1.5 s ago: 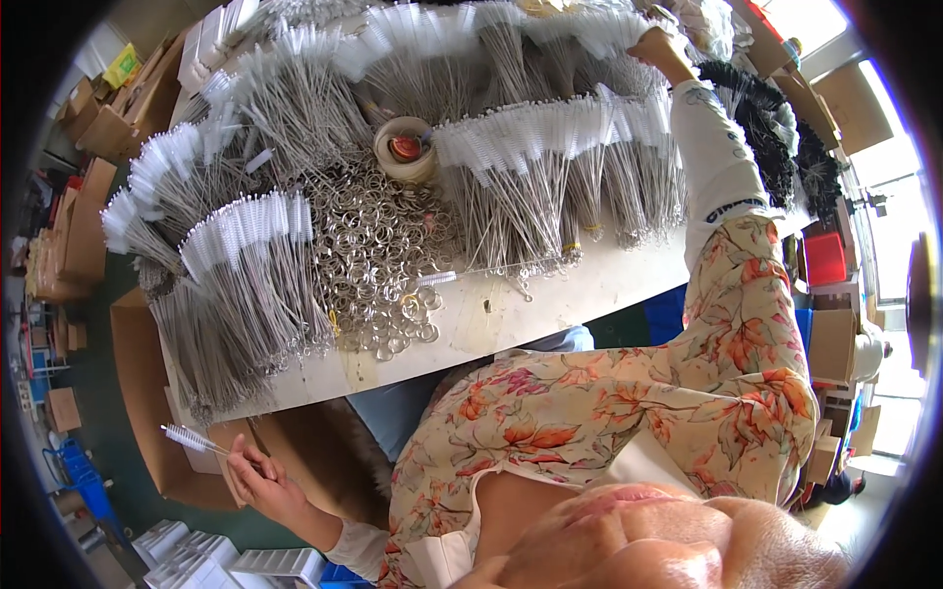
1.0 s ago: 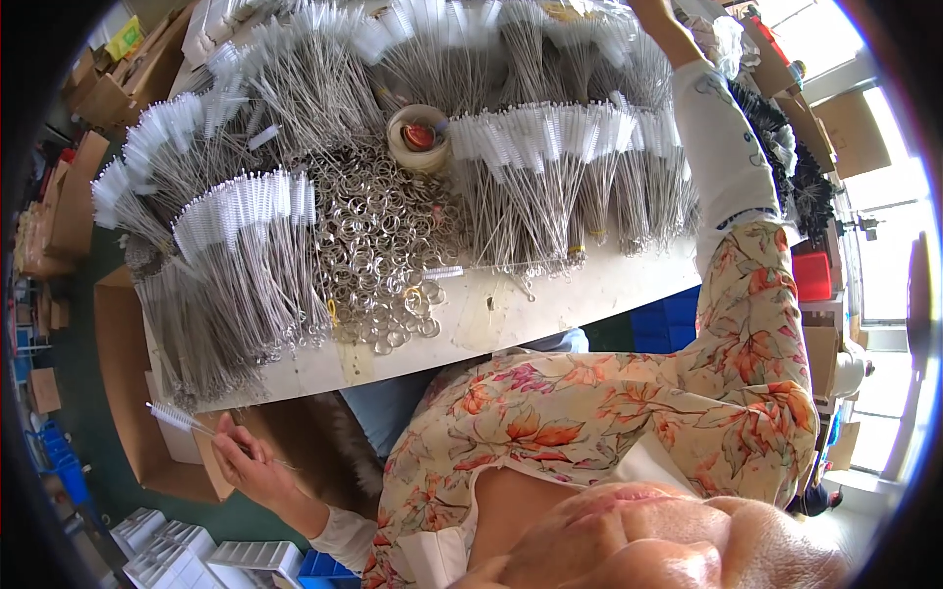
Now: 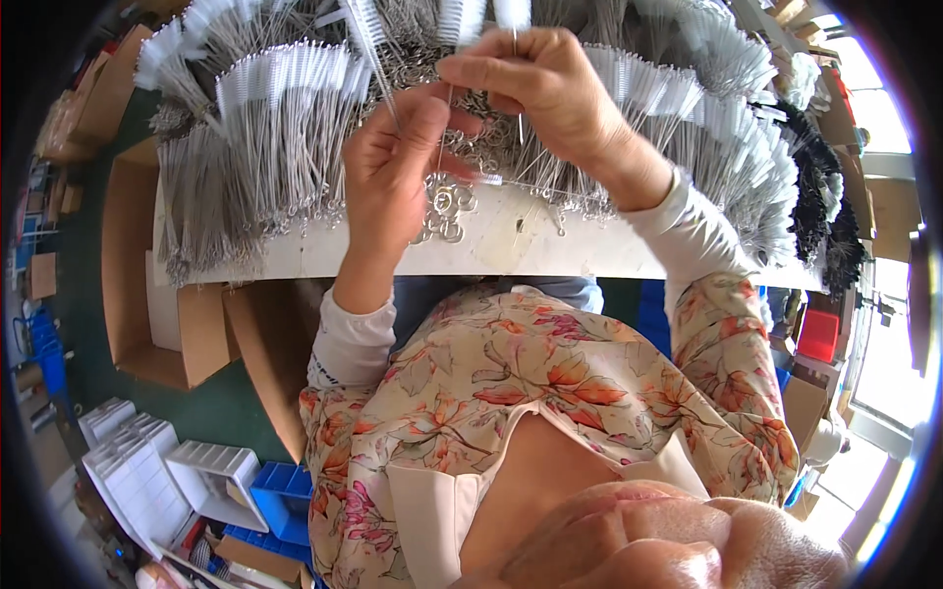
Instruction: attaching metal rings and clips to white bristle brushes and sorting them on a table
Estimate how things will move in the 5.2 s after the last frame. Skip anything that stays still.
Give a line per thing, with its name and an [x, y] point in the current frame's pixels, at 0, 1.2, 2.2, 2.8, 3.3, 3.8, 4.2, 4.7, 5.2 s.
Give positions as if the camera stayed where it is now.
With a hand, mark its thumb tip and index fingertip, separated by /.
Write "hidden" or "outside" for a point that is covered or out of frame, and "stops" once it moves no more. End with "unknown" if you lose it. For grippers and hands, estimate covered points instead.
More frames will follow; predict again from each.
bunch of white bristle brushes: [377, 66] [397, 146] [389, 155] [404, 158] [384, 188] [358, 181] [358, 188] [416, 182] [671, 211]
pair of thick white bristle brushes: [486, 29] [481, 124] [497, 125] [518, 108] [579, 7] hidden hidden hidden hidden
left hand: [429, 106]/[448, 88] [447, 185]/[454, 178] [449, 201]/[458, 193] [420, 194]/[449, 192] [411, 223]/[423, 214] [371, 225]/[385, 240] [363, 198]/[384, 202] [493, 116]/[493, 104] [522, 269]/[523, 245]
right hand: [464, 64]/[456, 70] [447, 152]/[462, 150] [469, 146]/[475, 148] [517, 119]/[492, 122] [610, 15]/[594, 24] [635, 34]/[642, 43] outside [564, 116]/[540, 92] [595, 237]/[592, 235]

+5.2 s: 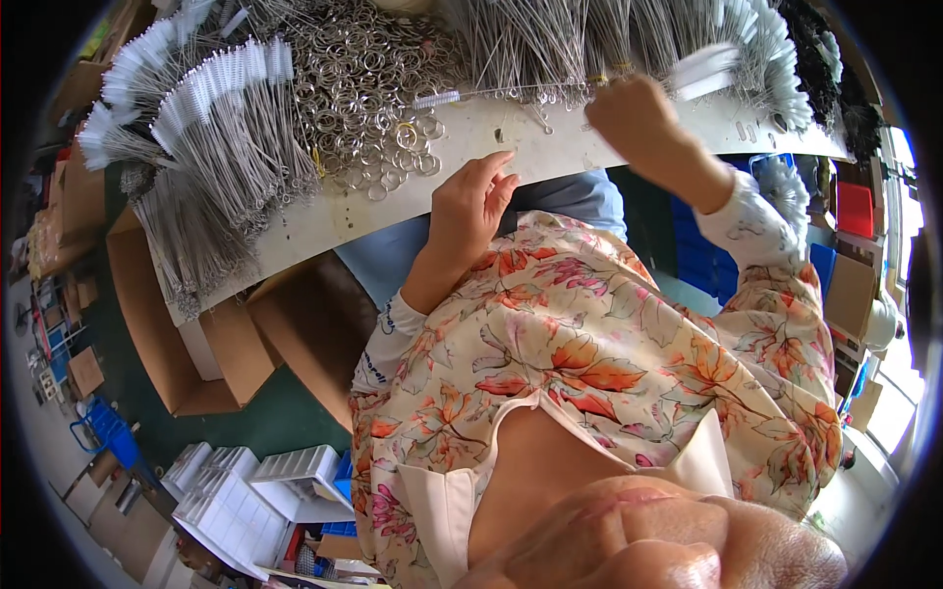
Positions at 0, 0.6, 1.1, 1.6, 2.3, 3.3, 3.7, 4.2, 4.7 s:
bunch of white bristle brushes: [670, 82] [651, 119] [501, 130] [599, 98] [462, 135] [446, 127] [449, 139] [562, 135] hidden
metal ring: hidden hidden [452, 131] [452, 158] [435, 141] [424, 134] [421, 143] hidden hidden
left hand: [521, 180]/[514, 154] [444, 145]/[441, 132] [448, 118]/[449, 107] [445, 149]/[450, 126] [432, 137]/[415, 99] [416, 138]/[410, 102] [415, 146]/[409, 111] [414, 132]/[411, 100] [217, 141]/[207, 147]
right hand: [593, 128]/[590, 128] [560, 149]/[558, 145] [476, 126]/[464, 136] [487, 167]/[474, 159] [466, 138]/[458, 140] [450, 106]/[446, 138] [451, 147]/[445, 154] [462, 145]/[459, 139] [495, 87]/[492, 72]

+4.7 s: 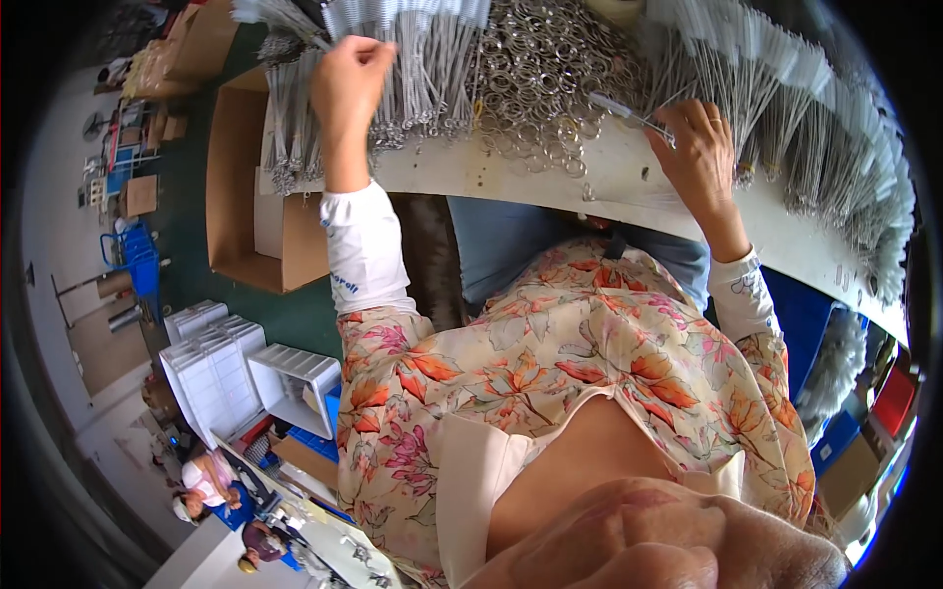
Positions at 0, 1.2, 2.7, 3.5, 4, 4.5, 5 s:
second bunch of white bristle brushes: hidden hidden [270, 112] [648, 168] [671, 166] [673, 183] [815, 282]
left hand: [389, 47]/[375, 48] [309, 100]/[310, 108] [269, 107]/[290, 99] [699, 127]/[696, 112] [695, 286]/[729, 88] [661, 186]/[682, 151] [585, 175]/[573, 160]
right hand: [661, 129]/[665, 115] [857, 195]/[860, 194] unknown

